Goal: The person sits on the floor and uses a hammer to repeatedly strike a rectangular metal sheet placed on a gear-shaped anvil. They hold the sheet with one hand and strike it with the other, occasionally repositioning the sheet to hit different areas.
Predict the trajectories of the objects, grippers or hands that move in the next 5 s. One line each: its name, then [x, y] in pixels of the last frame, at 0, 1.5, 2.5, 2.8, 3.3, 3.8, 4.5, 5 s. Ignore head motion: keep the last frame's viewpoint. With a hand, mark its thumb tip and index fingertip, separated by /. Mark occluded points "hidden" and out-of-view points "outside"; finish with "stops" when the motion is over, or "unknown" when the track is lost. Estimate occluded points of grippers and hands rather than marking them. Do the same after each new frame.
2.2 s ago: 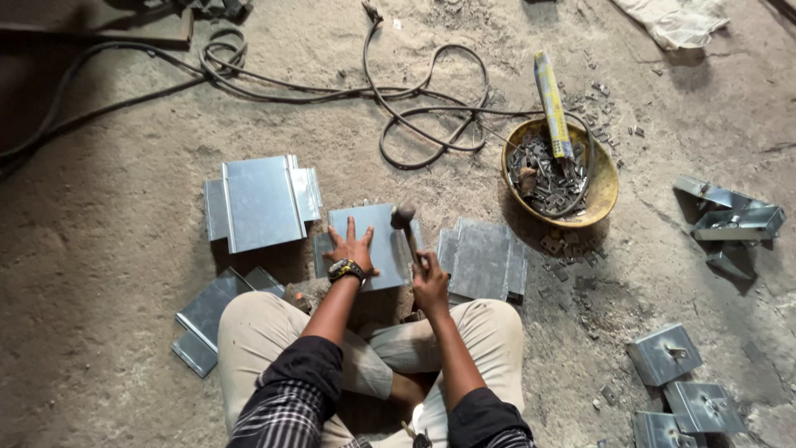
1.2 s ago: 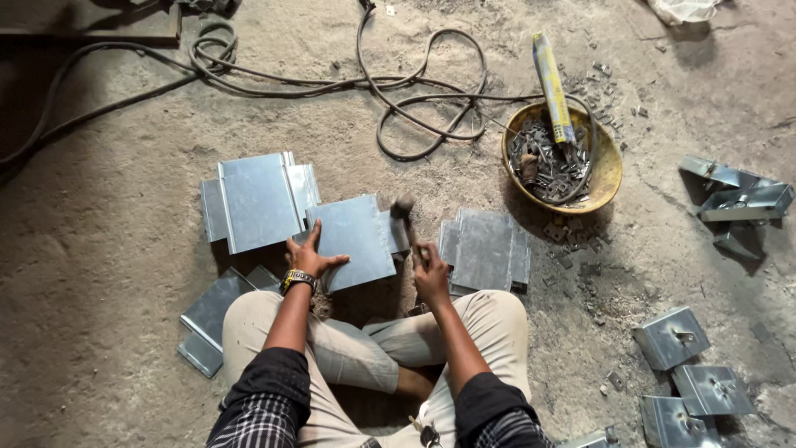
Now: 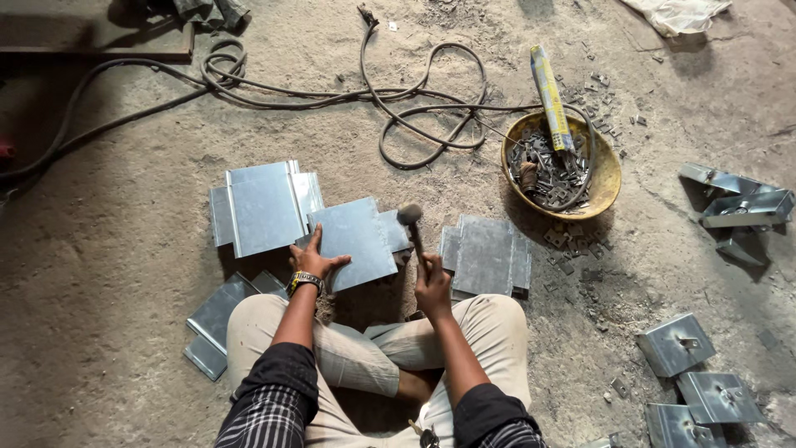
hammer with wooden handle: [417, 236] [424, 241] [417, 249] [432, 244] [420, 254] [451, 270] [447, 270] [445, 269]
galvanized metal sheet with side tabs: [352, 244] [354, 229] [363, 219] [364, 220] [364, 221] [363, 245] [384, 251] [393, 255]
left hand: [350, 259]/[317, 222] [349, 246]/[320, 214] [363, 233]/[330, 207] [364, 233]/[329, 207] [363, 234]/[325, 207] [361, 255]/[302, 266] [390, 248]/[361, 229] [375, 243]/[369, 248]
right hand: [422, 262]/[424, 256] [429, 276]/[434, 271] [425, 282]/[426, 275] [436, 279]/[440, 269] [430, 285]/[434, 278] [450, 285]/[459, 283] [440, 284]/[453, 281] [438, 283]/[454, 279]

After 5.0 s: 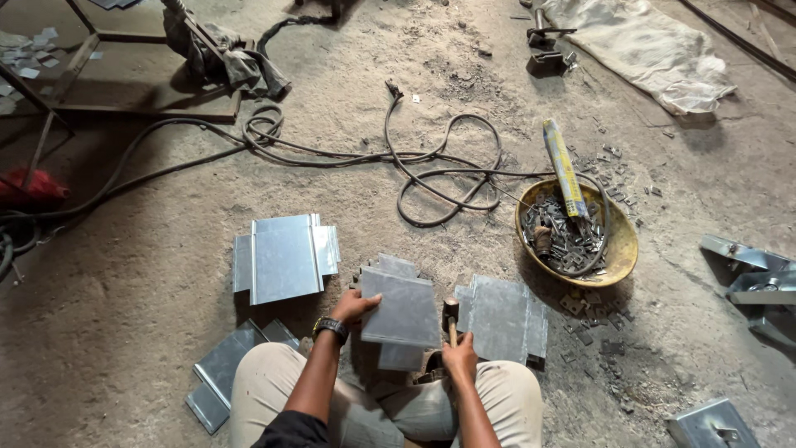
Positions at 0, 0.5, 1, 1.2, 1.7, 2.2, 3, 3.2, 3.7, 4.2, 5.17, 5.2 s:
hammer with wooden handle: [451, 327] [450, 324] [449, 327] [444, 327] [442, 328] [432, 282] [442, 271] [412, 287] [420, 289] [422, 299] stops
galvanized metal sheet with side tabs: [399, 310] [371, 295] [380, 299] [374, 298] [370, 305] [366, 305] [365, 309] [365, 309] [367, 296] [373, 297] stops
left hand: [382, 297]/[376, 302] [373, 315]/[374, 316] [400, 340]/[396, 357] [384, 324]/[368, 302] [380, 343]/[376, 283] [378, 343]/[375, 284] [373, 345]/[371, 289] [372, 344]/[370, 289] [374, 329]/[369, 277] [370, 331]/[376, 280] [386, 327]/[378, 272] [386, 327]/[378, 272]
right hand: [444, 342]/[461, 338] [445, 341]/[460, 337] [445, 342]/[458, 338] [443, 344]/[455, 339] [440, 343]/[452, 340] [429, 313]/[435, 300] [434, 303]/[443, 292] [411, 312]/[415, 303] [416, 317]/[426, 305] [423, 328]/[428, 313] stops

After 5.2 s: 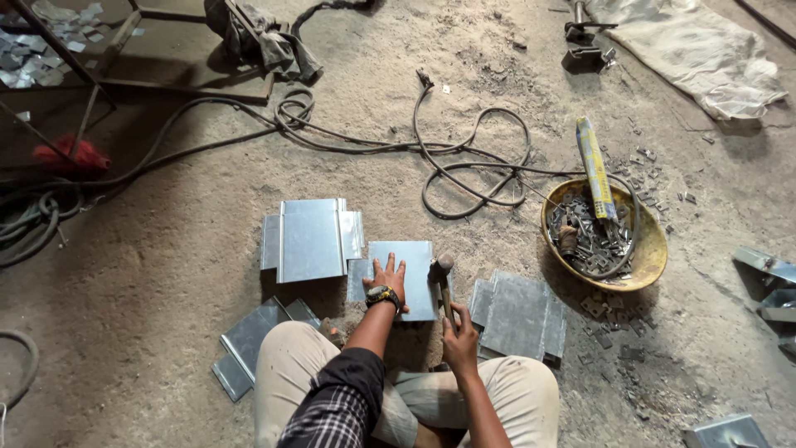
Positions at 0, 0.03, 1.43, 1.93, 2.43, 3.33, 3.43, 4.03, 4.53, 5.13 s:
hammer with wooden handle: [445, 292] [445, 293] [461, 288] [460, 284] [462, 284] [482, 293] [479, 303] [449, 297] [441, 298] [447, 297]
galvanized metal sheet with side tabs: [400, 281] [400, 282] [395, 279] [394, 276] [399, 273] [397, 273] [399, 275] [398, 268] [396, 264] [402, 284]
left hand: [408, 315]/[403, 260] [408, 315]/[403, 260] [406, 312]/[395, 260] [406, 311]/[396, 259] [408, 309]/[400, 260] [405, 307]/[401, 268] [401, 302]/[403, 266] [401, 302]/[403, 262] [394, 290]/[400, 258] [407, 321]/[405, 278]
right hand: [447, 319]/[450, 305] [447, 318]/[450, 304] [457, 315]/[457, 309] [462, 316]/[462, 319] [462, 318]/[464, 326] [470, 315]/[466, 329] [466, 313]/[460, 327] [446, 317]/[447, 331] [448, 316]/[447, 324] [453, 315]/[453, 335]

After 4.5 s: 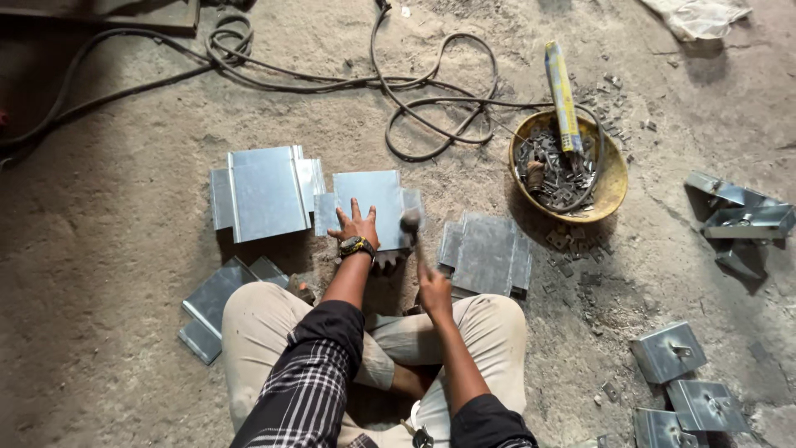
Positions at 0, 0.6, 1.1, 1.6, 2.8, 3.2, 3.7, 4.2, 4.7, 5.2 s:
hammer with wooden handle: [417, 244] [424, 242] [421, 242] [422, 242] [444, 219] [431, 210] [431, 215] [416, 216] [432, 214] [440, 219]
galvanized metal sheet with side tabs: [369, 212] [377, 232] [377, 231] [375, 243] [372, 247] stops
left hand: [369, 238]/[373, 205] [384, 268]/[380, 225] [389, 265]/[383, 203] [388, 278]/[378, 215] [384, 284]/[375, 221] [383, 288]/[376, 226] stops
right hand: [425, 261]/[424, 268] [430, 259]/[430, 278] [428, 262]/[425, 285] [430, 261]/[427, 284] [443, 242]/[433, 257] [435, 235]/[427, 252] [434, 244]/[429, 259] [425, 243]/[420, 262] [437, 246]/[432, 261] [442, 245]/[439, 262]

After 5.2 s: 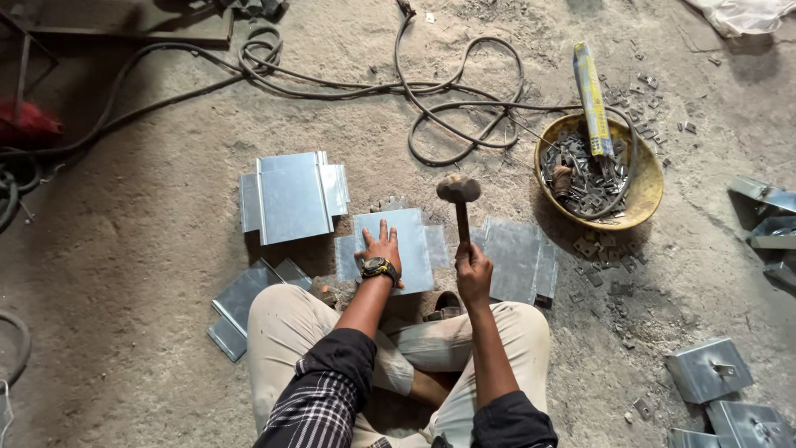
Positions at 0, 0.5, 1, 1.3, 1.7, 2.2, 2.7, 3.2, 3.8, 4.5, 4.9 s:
hammer with wooden handle: [461, 218] [440, 224] [441, 224] [448, 223] [444, 227] [435, 230] [445, 231] [439, 241] [440, 245] [450, 242] [453, 240]
galvanized metal sheet with side tabs: [392, 251] [390, 251] [388, 248] [390, 251] [391, 249] [392, 244] [390, 238] [389, 237] [390, 234] [392, 230] [391, 225]
left hand: [402, 289]/[394, 225] [401, 287]/[393, 224] [401, 286]/[392, 223] [400, 288]/[394, 224] [399, 286]/[393, 222] [403, 280]/[395, 218] [405, 275]/[391, 216] [404, 273]/[392, 214] [403, 268]/[396, 210] [408, 267]/[396, 217] [408, 262]/[395, 217]
right hand: [463, 245]/[460, 261] [444, 248]/[440, 257] [447, 248]/[442, 264] [448, 247]/[443, 260] [446, 249]/[442, 255] [439, 243]/[441, 254] [446, 254]/[443, 262] [438, 262]/[442, 266] [444, 270]/[446, 277] [452, 266]/[453, 280] [456, 270]/[451, 285]

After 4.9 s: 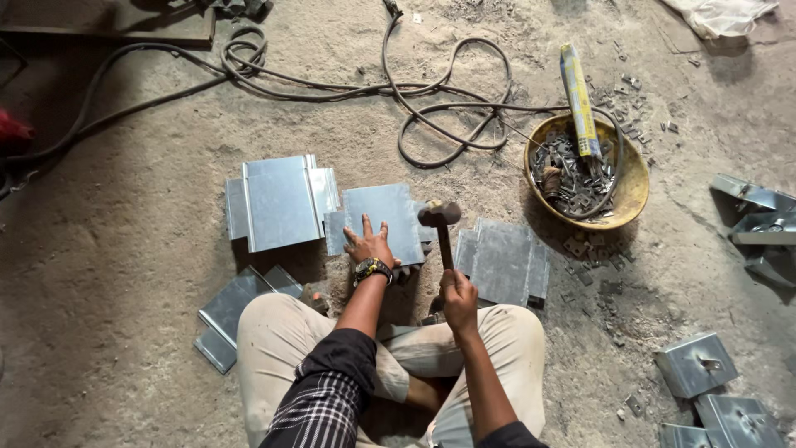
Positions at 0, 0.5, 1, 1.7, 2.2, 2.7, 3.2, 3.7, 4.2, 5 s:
hammer with wooden handle: [444, 240] [443, 242] [445, 247] [437, 251] [450, 248] [438, 258] [440, 248] [427, 251] [439, 246] [426, 245]
galvanized metal sheet with side tabs: [381, 227] [379, 219] [380, 218] [383, 213] [384, 218] [383, 211] [380, 217] [372, 211] [376, 229] [379, 235]
left hand: [398, 263]/[384, 219] [400, 258]/[383, 214] [400, 255]/[384, 213] [401, 251]/[386, 208] [403, 251]/[387, 210] [403, 246]/[386, 206] [402, 251]/[384, 213] [394, 250]/[379, 208] [396, 266]/[382, 223] [397, 274]/[386, 229]
right hand: [448, 270]/[442, 285] [444, 272]/[443, 287] [443, 272]/[435, 287] [434, 281]/[441, 284] [453, 271]/[447, 289] [442, 276]/[444, 289] [446, 273]/[445, 282] [435, 277]/[436, 289] [447, 278]/[441, 287] [431, 268]/[433, 275]

